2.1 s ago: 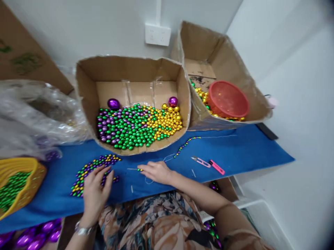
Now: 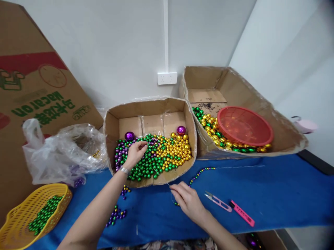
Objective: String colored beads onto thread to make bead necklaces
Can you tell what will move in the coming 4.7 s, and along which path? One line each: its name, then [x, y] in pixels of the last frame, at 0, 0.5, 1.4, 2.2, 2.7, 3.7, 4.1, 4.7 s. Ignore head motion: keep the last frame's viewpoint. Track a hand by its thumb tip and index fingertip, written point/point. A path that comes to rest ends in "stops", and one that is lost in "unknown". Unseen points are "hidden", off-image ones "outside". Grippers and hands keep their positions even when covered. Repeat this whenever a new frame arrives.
long beading needle: [168, 185] [162, 178] [176, 173] [179, 171] [184, 173] [174, 175] [174, 178] [173, 174]
medium light purple bead: hidden [150, 163] [180, 181] [182, 177] [187, 180] [179, 183] stops
large gold bead: hidden hidden hidden [179, 152] [183, 158] [168, 163] [166, 167] [175, 177]
left hand: [148, 146]/[149, 144] [149, 162]/[149, 159] [178, 150]/[178, 148] [172, 148]/[175, 147] [188, 160]/[186, 154] [168, 163]/[166, 156] [167, 169]/[163, 159] [164, 164]/[166, 157]
right hand: [174, 191]/[169, 188] [172, 190]/[168, 188] [183, 186]/[179, 186] [187, 184]/[183, 183] [191, 186]/[187, 185] [184, 189]/[181, 191] stops

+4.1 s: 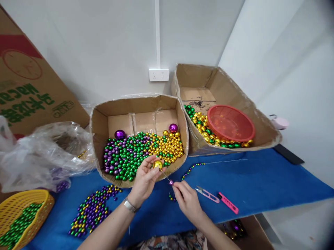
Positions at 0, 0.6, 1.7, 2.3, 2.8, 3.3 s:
long beading needle: [166, 176] [165, 172] [171, 167] [172, 167] [167, 168] [176, 175]
medium light purple bead: [171, 183] [173, 182] [182, 183] [181, 182] [176, 183] [178, 179]
large gold bead: [158, 165] [167, 175] [173, 175] [173, 175] [169, 176] [172, 169]
left hand: [159, 168]/[155, 157] [156, 163]/[158, 156] [164, 158]/[166, 160] [171, 150]/[172, 150] [161, 156]/[161, 154] [179, 171]/[179, 164]
right hand: [176, 188]/[172, 188] [176, 186]/[173, 188] [186, 189]/[182, 189] [185, 188]/[182, 188] [180, 189]/[177, 189] [182, 184]/[179, 186]

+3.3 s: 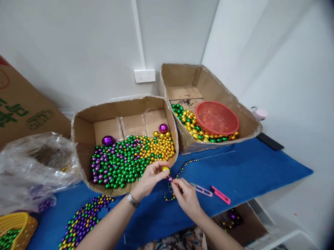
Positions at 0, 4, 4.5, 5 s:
long beading needle: [168, 175] hidden hidden [140, 165]
medium light purple bead: [171, 179] hidden hidden [146, 180]
large gold bead: [165, 169] [160, 159] stops
red plastic basket: [217, 119] [193, 115] [191, 116] [204, 108]
scoop of large green and gold beads: hidden [181, 121] [185, 119] [199, 110]
right hand: [175, 184]/[172, 186] [211, 112]/[211, 109] [211, 124]/[206, 122] [224, 120]/[224, 118]

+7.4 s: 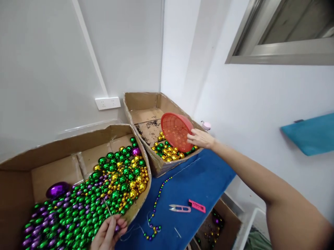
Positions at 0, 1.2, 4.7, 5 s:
long beading needle: [109, 209] [108, 211] [138, 217] [133, 224]
medium light purple bead: [117, 228] [116, 231] [144, 224] [141, 229]
red plastic basket: [177, 133] [141, 134] [175, 140] [175, 140]
large shiny purple bead: [136, 151] [136, 151] [99, 161] [43, 189]
left hand: [117, 219]/[119, 217] [115, 220]/[120, 218] [105, 163]/[98, 156] [49, 190]/[39, 177]
right hand: [190, 139]/[191, 141] [161, 137]/[164, 135] [147, 228]/[143, 229] [145, 231]/[141, 237]

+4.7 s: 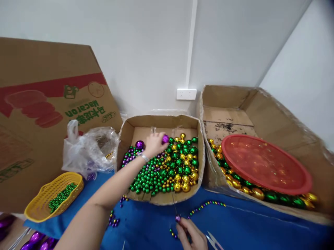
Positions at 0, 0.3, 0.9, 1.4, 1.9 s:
long beading needle: [175, 207] [170, 209] [172, 212] [171, 212] [170, 215]
medium light purple bead: [178, 219] [174, 220] [174, 226] stops
large shiny purple bead: [165, 140] [136, 140] [131, 144] stops
large shiny purple bead: [140, 145] [140, 145] [140, 145] [142, 144] [152, 160]
left hand: [167, 143]/[165, 135] [137, 142]/[136, 132] [166, 176]/[168, 171] [147, 147]/[144, 140] [150, 163]/[151, 153]
right hand: [179, 226]/[175, 222] [177, 226]/[172, 226] [174, 233]/[172, 233] stops

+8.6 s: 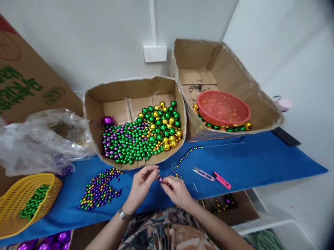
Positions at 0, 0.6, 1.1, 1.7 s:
long beading needle: [158, 175] [162, 168] [163, 158] [160, 160]
medium light purple bead: [161, 179] [166, 175] [170, 167] [169, 167]
large green bead: hidden hidden [150, 143] [147, 150]
left hand: [156, 170]/[157, 167] [153, 142]/[152, 136] [153, 147]/[153, 138] [150, 154]/[151, 145]
right hand: [163, 183]/[162, 187] [169, 179]/[166, 181] [173, 171]/[170, 172] [173, 170]/[169, 170]

